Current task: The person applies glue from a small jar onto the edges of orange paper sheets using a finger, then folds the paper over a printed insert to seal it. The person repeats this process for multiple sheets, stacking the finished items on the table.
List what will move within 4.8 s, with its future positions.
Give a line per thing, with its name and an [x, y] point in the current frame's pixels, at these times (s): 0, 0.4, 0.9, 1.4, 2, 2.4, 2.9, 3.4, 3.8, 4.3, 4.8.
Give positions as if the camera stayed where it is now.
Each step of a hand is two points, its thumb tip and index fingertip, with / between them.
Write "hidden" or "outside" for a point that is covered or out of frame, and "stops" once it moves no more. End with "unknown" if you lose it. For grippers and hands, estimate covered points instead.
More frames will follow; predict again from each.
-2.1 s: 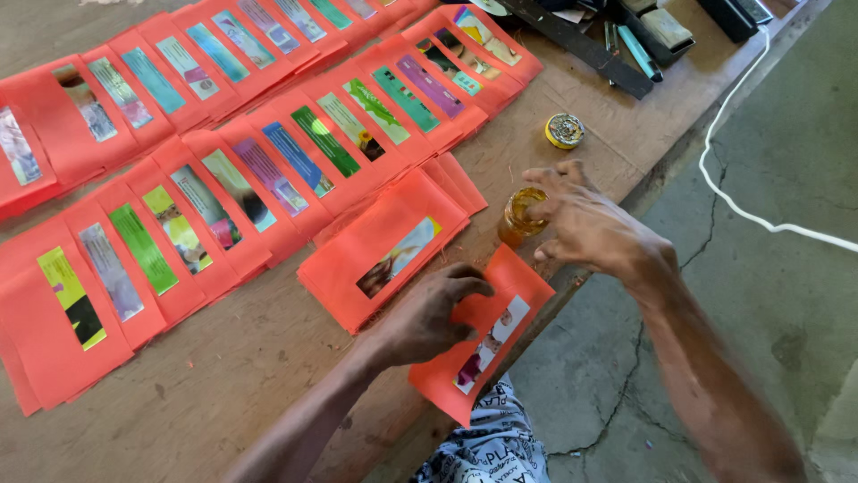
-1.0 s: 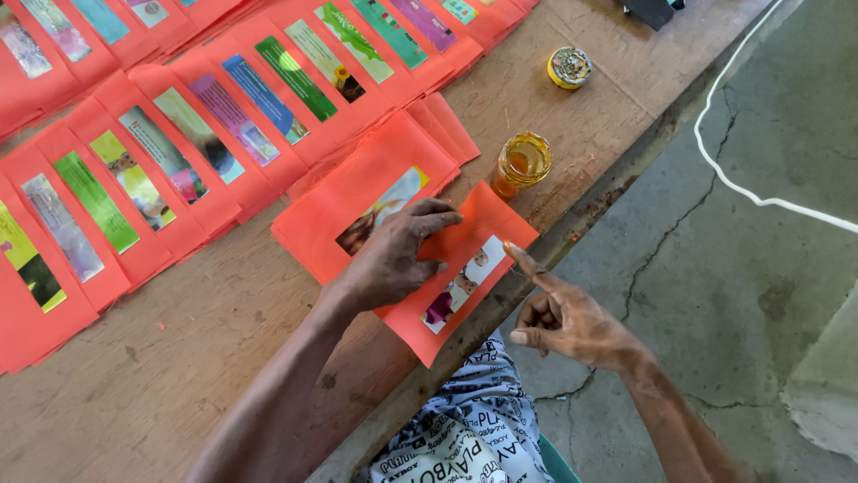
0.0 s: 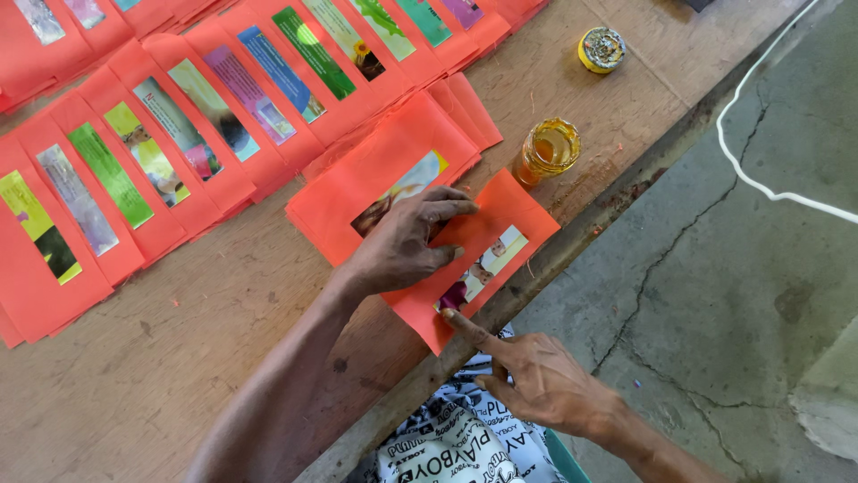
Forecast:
orange sheet with white and magenta strip: [473, 262] [473, 266] [471, 267] [470, 265] [471, 263] [468, 265] [468, 263] [304, 174] outside outside outside
left hand: [461, 256]/[477, 206] [460, 259]/[475, 213] [460, 257]/[475, 210] [458, 257]/[472, 213] [455, 256]/[471, 213] [453, 256]/[470, 211] [448, 262]/[480, 232] [290, 207]/[292, 116] outside outside outside
right hand: [485, 385]/[450, 299] [527, 335]/[533, 239] [534, 321]/[516, 237] [529, 326]/[499, 254] [509, 356]/[449, 301] [557, 308]/[517, 252] [516, 341]/[474, 292] [446, 80]/outside outside outside outside

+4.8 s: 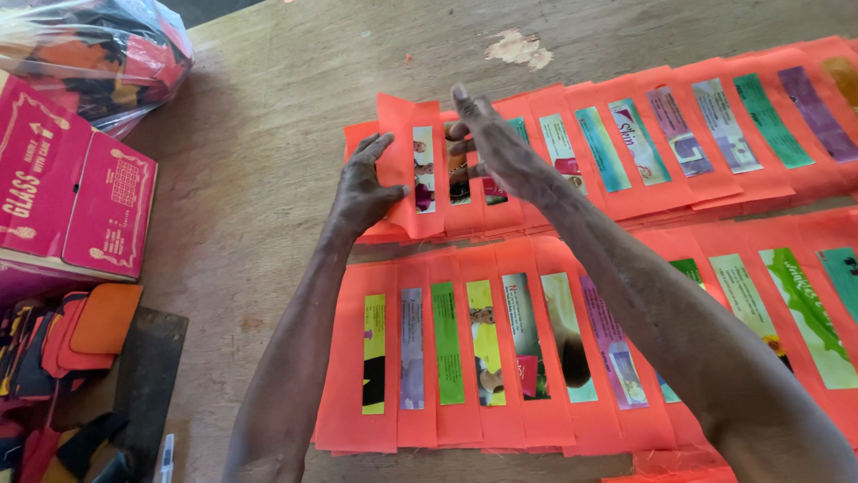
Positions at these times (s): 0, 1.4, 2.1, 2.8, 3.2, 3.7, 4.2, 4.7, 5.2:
orange sheet with white and magenta strip: [410, 166] [426, 246] stops
orange sheet with brown, blue and yellow strip: [684, 476] [684, 476] [711, 467] outside outside outside outside outside outside
left hand: [407, 193]/[390, 135] outside outside outside outside outside outside outside outside
right hand: [460, 91]/[453, 114] outside outside outside outside outside outside outside outside

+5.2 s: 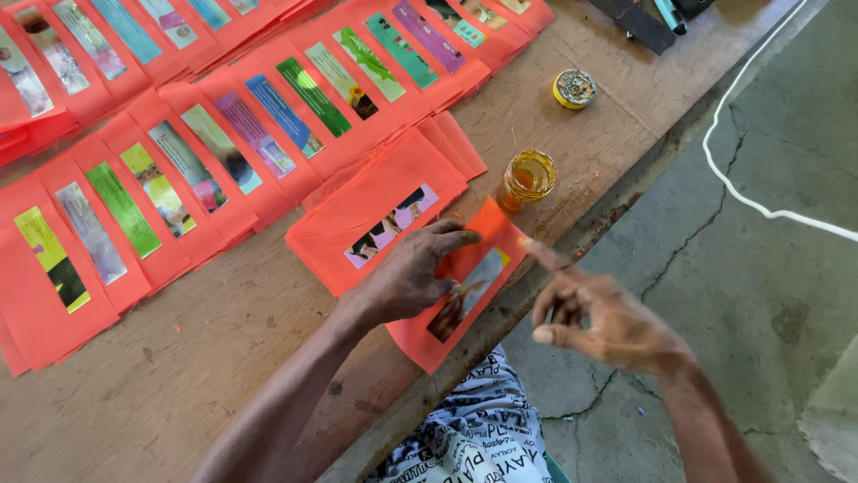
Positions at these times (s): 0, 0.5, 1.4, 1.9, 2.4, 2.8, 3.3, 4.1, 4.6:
orange sheet with brown, blue and yellow strip: [460, 286] [457, 285] [456, 281] [454, 275] [454, 274] [454, 273] [452, 272] [408, 213] outside
left hand: [450, 289]/[477, 237] [448, 290]/[473, 238] [444, 276]/[465, 231] [442, 273]/[461, 225] [441, 272]/[462, 226] [442, 273]/[461, 225] [441, 272]/[459, 225] [388, 252]/[407, 201] [43, 79]/outside
right hand: [534, 334]/[531, 237] [504, 363]/[485, 270] [520, 340]/[507, 244] [516, 365]/[461, 302] [511, 358]/[448, 313] [551, 326]/[501, 284] [529, 335]/[481, 280] [481, 230]/[509, 175] outside

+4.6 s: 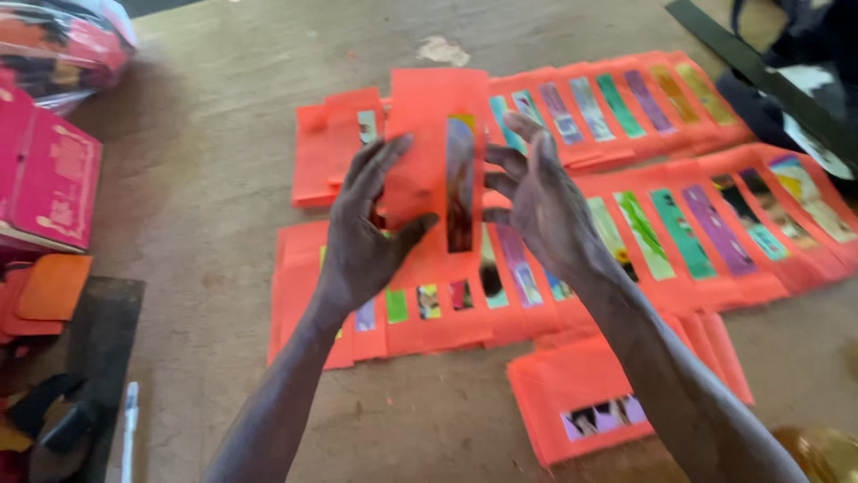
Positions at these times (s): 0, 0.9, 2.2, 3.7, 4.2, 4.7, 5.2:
orange sheet with brown, blue and yellow strip: [437, 168] [350, 131] [344, 137] [348, 173] stops
orange sheet with pink and black strip: [597, 396] [597, 396] [597, 396] [597, 396] [592, 366] [586, 373] [596, 386]
left hand: [433, 225]/[406, 143] [347, 151]/[336, 107] [340, 154]/[338, 148] [516, 274]/[505, 232] [593, 375]/[583, 325] [588, 378]/[582, 348] [590, 379]/[604, 372]
right hand: [550, 143]/[505, 124] [391, 73]/[388, 89] [369, 114]/[374, 130] [616, 221]/[576, 205] [770, 417]/outside [772, 465]/outside outside/[830, 430]

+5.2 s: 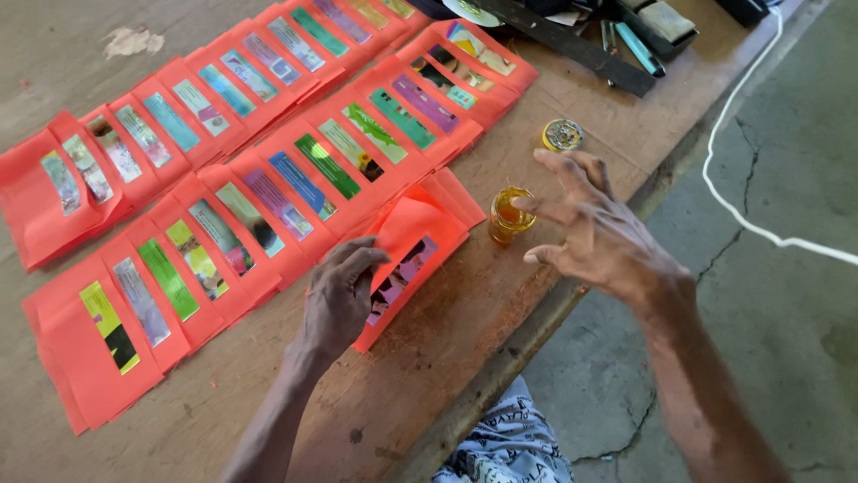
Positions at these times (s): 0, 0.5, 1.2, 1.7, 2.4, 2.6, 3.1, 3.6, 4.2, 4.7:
orange sheet with pink and black strip: [398, 268] [392, 293] [385, 312] [456, 343] [474, 329] [471, 330] stops
left hand: [374, 262]/[379, 250] [371, 298]/[390, 259] [362, 316]/[406, 273] [444, 353]/[459, 297] [470, 343]/[482, 291] [470, 334]/[480, 293] [449, 325]/[461, 290] [445, 325]/[458, 292] stops
right hand: [529, 267]/[518, 206] [526, 258]/[513, 217] [560, 223]/[563, 177] [558, 291]/[595, 211] [516, 384]/[520, 303] [499, 411]/[491, 319] [491, 446]/[452, 361] [515, 401]/[518, 304] [504, 424]/[455, 338] [492, 429]/[440, 360]

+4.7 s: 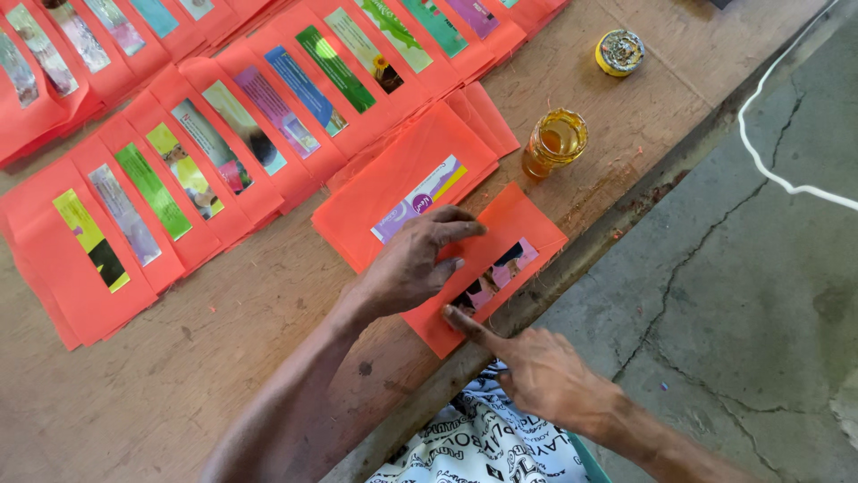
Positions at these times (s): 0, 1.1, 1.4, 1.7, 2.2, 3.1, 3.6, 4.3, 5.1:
orange sheet with pink and black strip: [483, 271] outside outside outside outside outside outside outside outside
orange sheet with purple, white and yellow strip: [404, 188] [404, 188] [404, 188] [404, 188] [404, 188] [404, 188] [404, 188] [404, 188] [417, 177]
left hand: [458, 265]/[484, 232] outside outside outside outside outside outside [482, 62]/[484, 11] [412, 158]/[406, 146]
right hand: [504, 373]/[454, 301] outside outside outside outside outside outside outside [471, 190]/[473, 122]

